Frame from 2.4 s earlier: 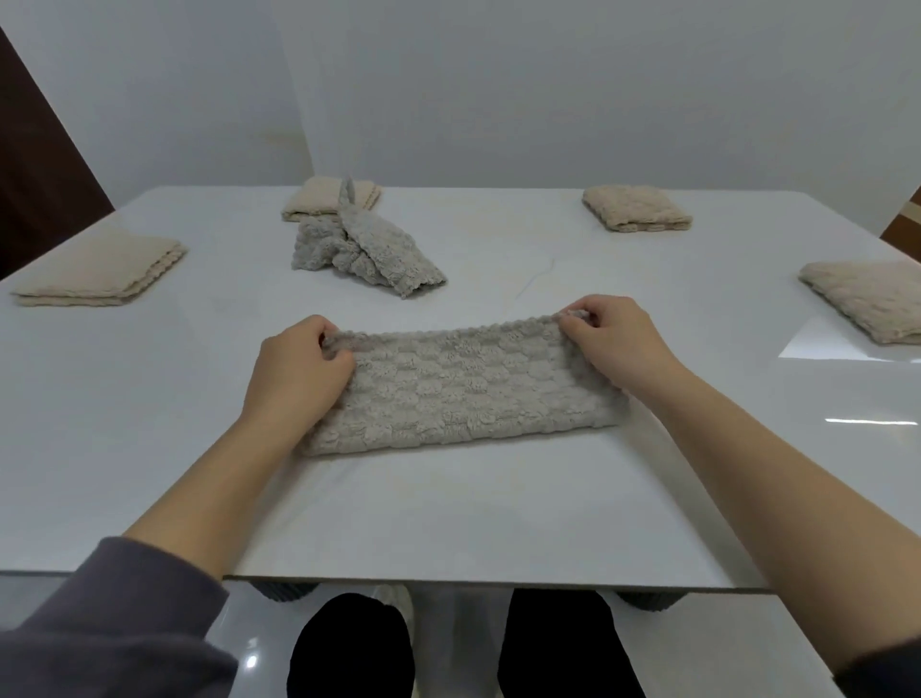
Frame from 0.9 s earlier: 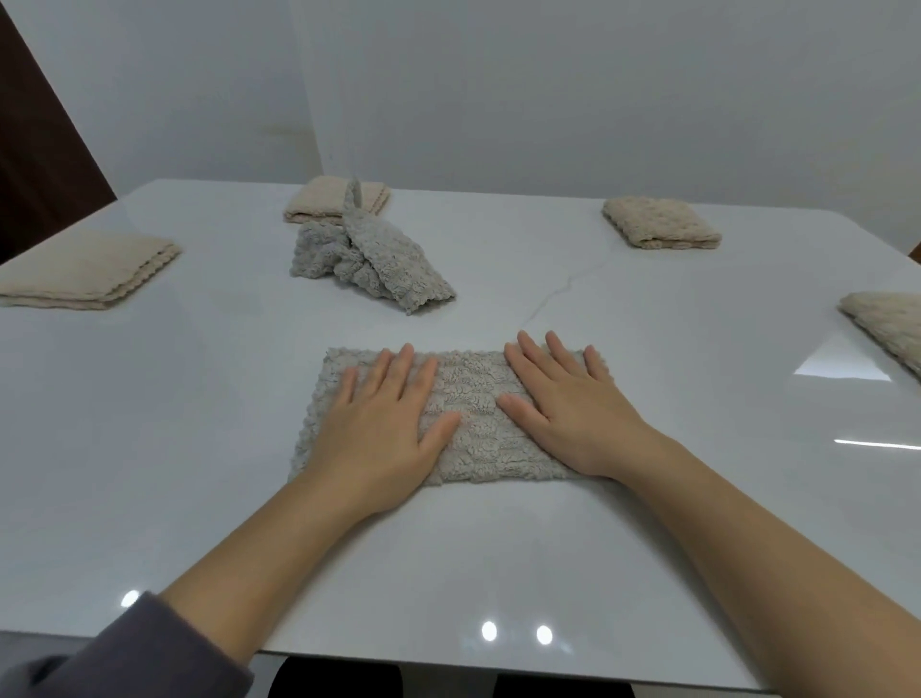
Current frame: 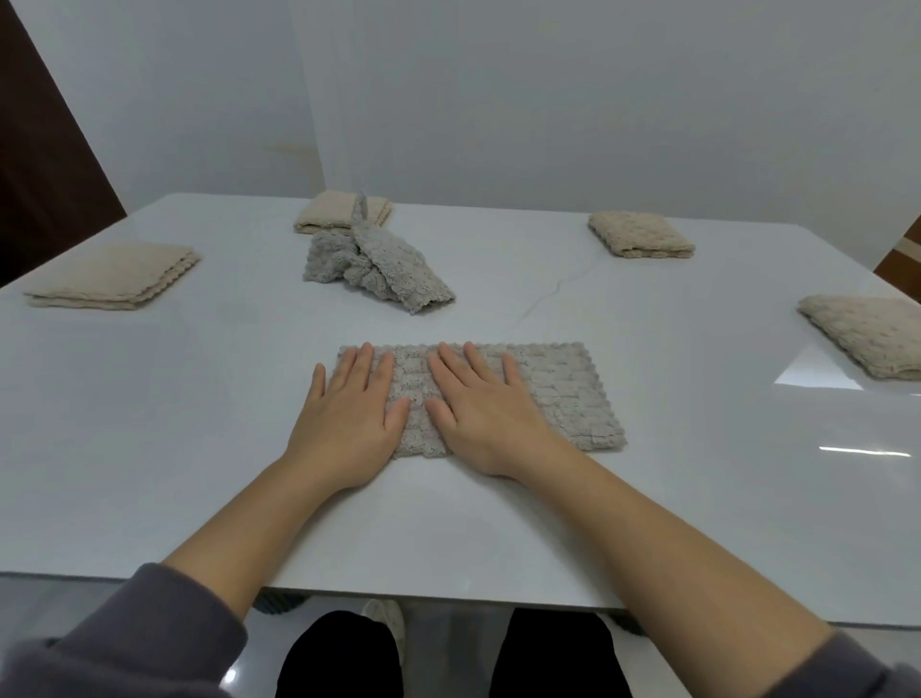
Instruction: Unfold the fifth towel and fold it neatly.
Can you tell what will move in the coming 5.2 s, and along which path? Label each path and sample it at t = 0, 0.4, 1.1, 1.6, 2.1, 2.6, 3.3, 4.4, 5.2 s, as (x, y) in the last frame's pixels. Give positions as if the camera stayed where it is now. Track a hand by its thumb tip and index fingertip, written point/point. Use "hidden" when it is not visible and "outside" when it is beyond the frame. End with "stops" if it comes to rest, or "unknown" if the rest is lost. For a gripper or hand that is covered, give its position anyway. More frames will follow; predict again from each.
light grey textured towel: (468, 399) (468, 399) (468, 399) (462, 399) (473, 393) (543, 382) (550, 390) (544, 423) (546, 423)
left hand: (402, 390)/(386, 345) (398, 390)/(386, 345) (405, 378)/(398, 337) (341, 354)/(317, 359) (400, 334)/(397, 341) (503, 358)/(490, 309) (535, 394)/(523, 345) (488, 404)/(472, 389) (494, 396)/(497, 395)
right hand: (429, 395)/(432, 347) (523, 378)/(541, 339) (523, 380)/(541, 339) (456, 370)/(475, 324) (456, 364)/(472, 335) (576, 325)/(541, 334) (609, 352)/(611, 302) (516, 369)/(490, 343) (518, 364)/(502, 335)

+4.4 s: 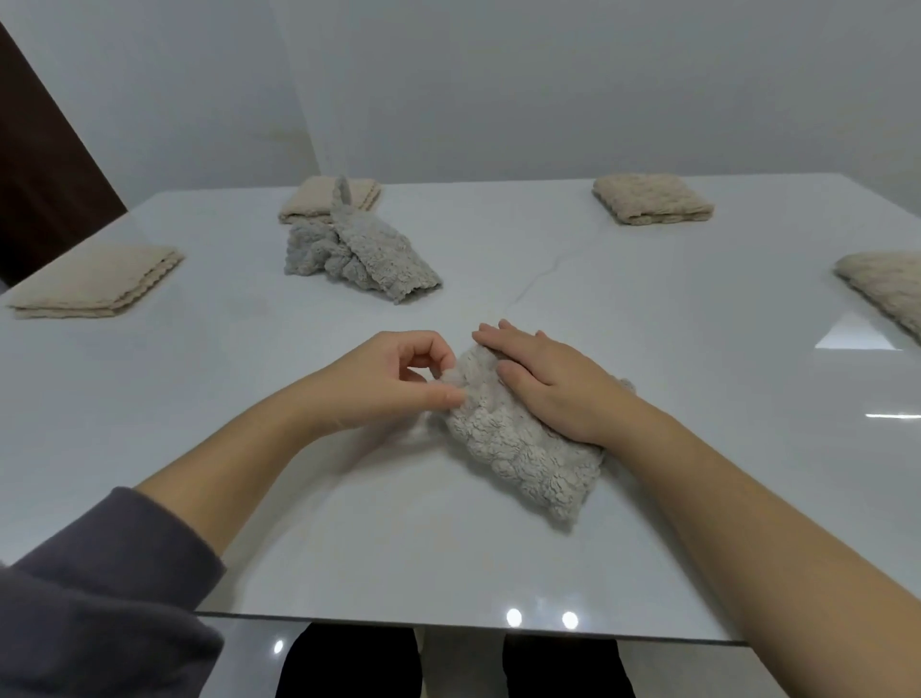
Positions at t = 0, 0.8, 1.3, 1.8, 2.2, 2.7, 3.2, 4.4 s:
light grey textured towel: (532, 420) (534, 421) (527, 415) (490, 370) stops
left hand: (465, 403)/(448, 387) (468, 395)/(474, 393) (440, 409)/(446, 385) (425, 345)/(441, 322) (393, 437)/(423, 432) (424, 439)/(427, 441) (429, 433)/(467, 402) (398, 429)/(410, 426)
right hand: (502, 361)/(474, 333) (504, 355)/(489, 322) (504, 361)/(491, 325) (483, 359)/(487, 313) (483, 360)/(487, 314) (484, 360)/(488, 315) stops

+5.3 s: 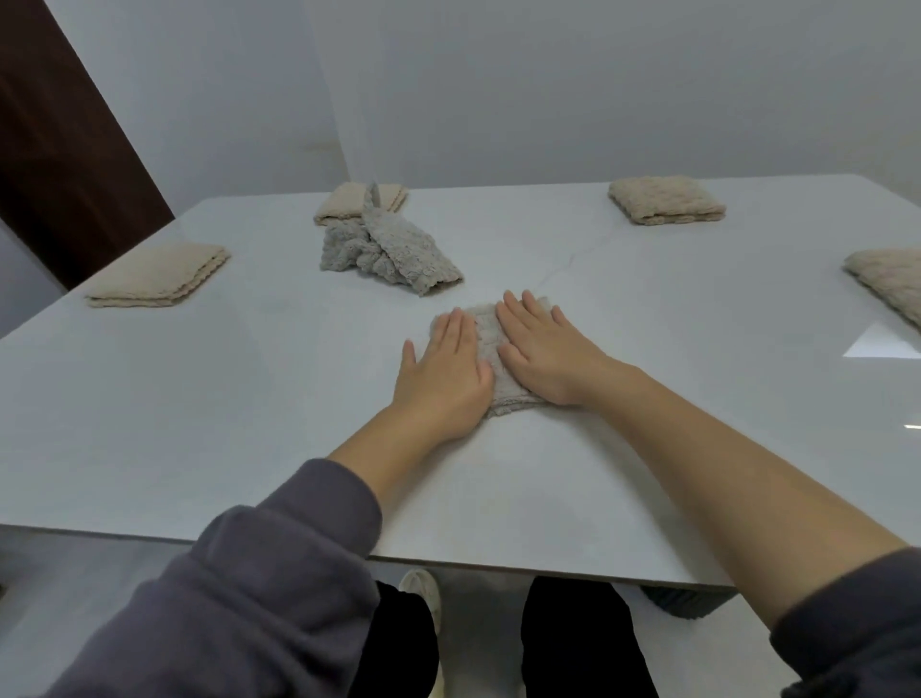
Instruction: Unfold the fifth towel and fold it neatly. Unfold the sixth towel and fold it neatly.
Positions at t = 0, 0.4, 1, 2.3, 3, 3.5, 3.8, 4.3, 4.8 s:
light grey textured towel: (501, 355) (496, 356) (436, 359) (158, 422) stops
grey textured towel: (389, 250) (389, 250) (389, 250) (389, 250) (389, 250) (404, 242) (439, 257) (428, 305) (437, 323)
left hand: (481, 353)/(466, 310) (459, 328)/(432, 306) (386, 339)/(393, 337) (176, 410)/(169, 362) (313, 300)/(318, 283) (402, 245)/(378, 227) (407, 268)/(410, 254) (377, 344)/(376, 296) (419, 310)/(400, 302)
right hand: (502, 340)/(502, 300) (512, 330)/(514, 289) (474, 313)/(506, 278) (214, 404)/(213, 358) (392, 298)/(386, 275) (456, 262)/(443, 255) (499, 262)/(491, 263) (524, 328)/(520, 340) (459, 324)/(468, 295)

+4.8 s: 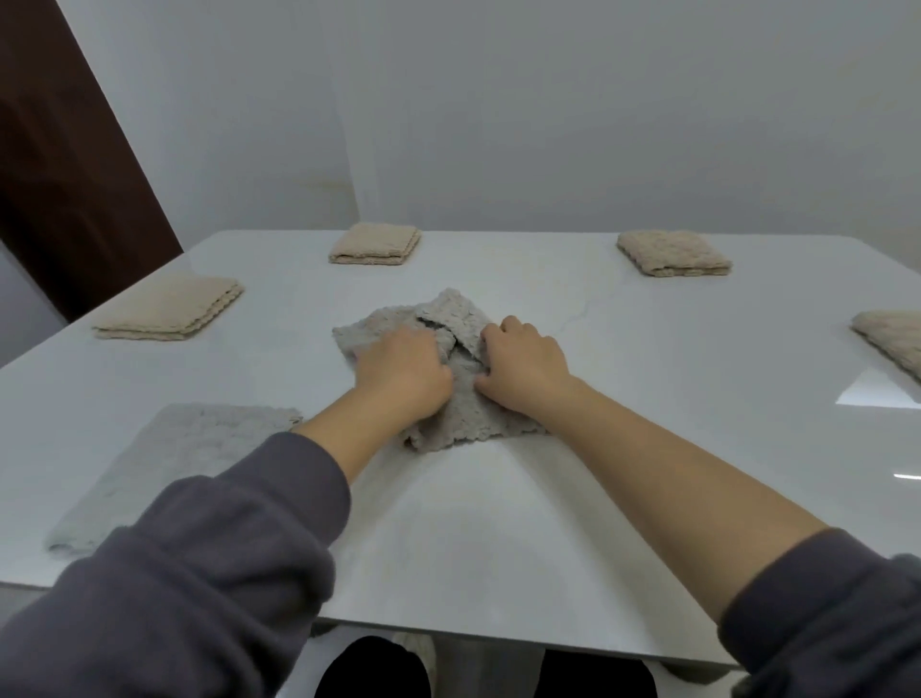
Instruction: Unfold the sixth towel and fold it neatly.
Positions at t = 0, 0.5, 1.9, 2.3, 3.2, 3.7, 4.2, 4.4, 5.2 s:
grey textured towel: (455, 367) (484, 369) (491, 372) (521, 396) (523, 393) (520, 388) (519, 426) (525, 406) (519, 396)
left hand: (442, 356)/(422, 346) (470, 379)/(437, 337) (388, 387)/(362, 365) (491, 443)/(480, 372) (437, 468)/(463, 449) (409, 444)/(429, 438) (400, 405)/(400, 424) (418, 351)/(404, 378) (421, 341)/(408, 366)
right hand: (480, 371)/(489, 341) (565, 335)/(567, 292) (489, 370)/(506, 336) (529, 424)/(543, 369) (591, 458)/(551, 429) (646, 439)/(618, 414) (643, 397)/(655, 425) (642, 360)/(662, 386) (622, 342)/(622, 346)

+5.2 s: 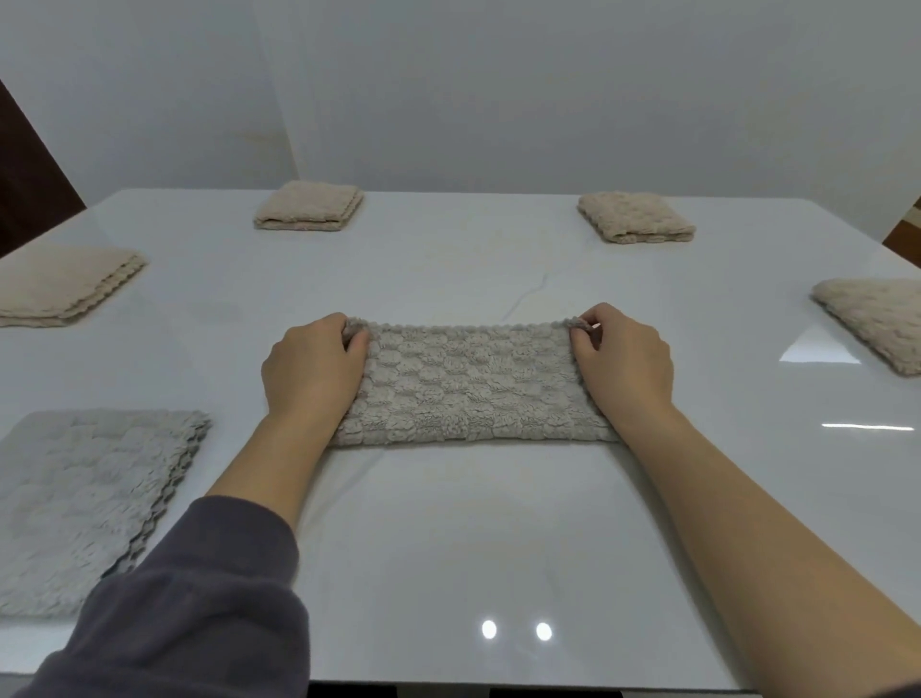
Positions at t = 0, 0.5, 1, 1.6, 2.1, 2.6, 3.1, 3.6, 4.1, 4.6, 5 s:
left hand: (356, 324)/(341, 353) (319, 336)/(328, 295) (442, 363)/(432, 317) (400, 347)/(373, 299) (450, 366)/(429, 322) (379, 366)/(354, 325) (378, 367)/(354, 327) (378, 367)/(354, 325) (379, 367)/(355, 327) (490, 368)/(473, 322) (405, 369)/(374, 327)
right hand: (582, 320)/(583, 324) (583, 325)/(598, 305) (471, 374)/(476, 326) (525, 369)/(531, 326) (528, 369)/(532, 326) (537, 367)/(551, 326) (407, 370)/(420, 322) (474, 369)/(486, 325) (516, 364)/(537, 324) stops

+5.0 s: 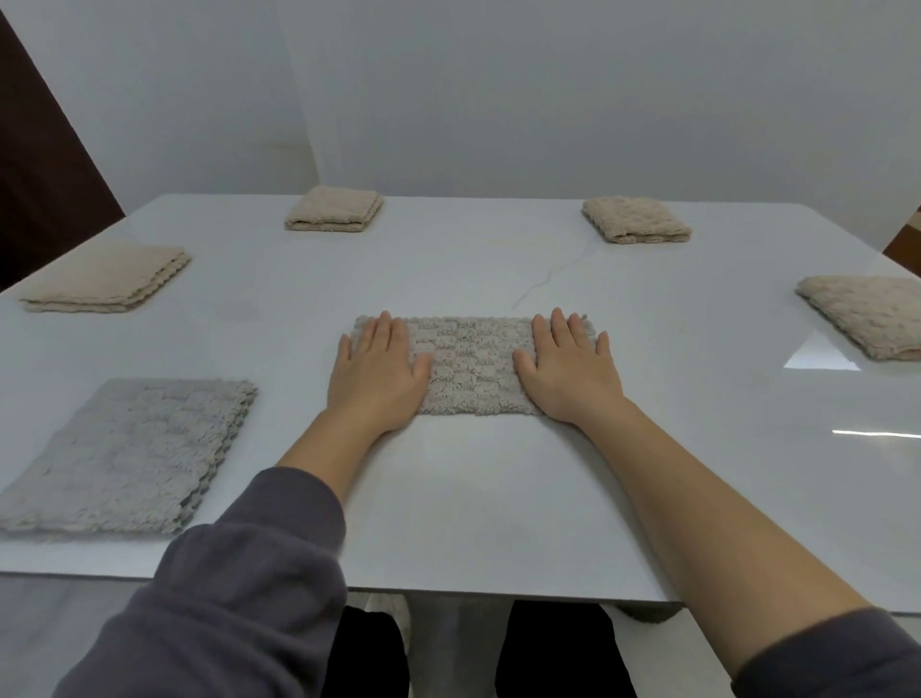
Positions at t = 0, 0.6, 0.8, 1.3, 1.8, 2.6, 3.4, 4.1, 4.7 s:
grey textured towel: (472, 366) (476, 365) (478, 364) (525, 350) (546, 356) (536, 359) (525, 409) stops
left hand: (423, 350)/(396, 313) (360, 353)/(338, 361) (385, 343)/(374, 350) (475, 279)/(490, 291) (527, 354)/(514, 311) (515, 334)/(510, 312) (472, 399)/(454, 400) (470, 411)/(496, 393) (471, 408)/(469, 402)
right hand: (522, 346)/(541, 312) (523, 346)/(541, 312) (522, 347)/(541, 313) (583, 283)/(520, 306) (587, 345)/(597, 339) (539, 337)/(555, 309) (495, 354)/(480, 328) (489, 361)/(477, 329) (494, 353)/(479, 332)

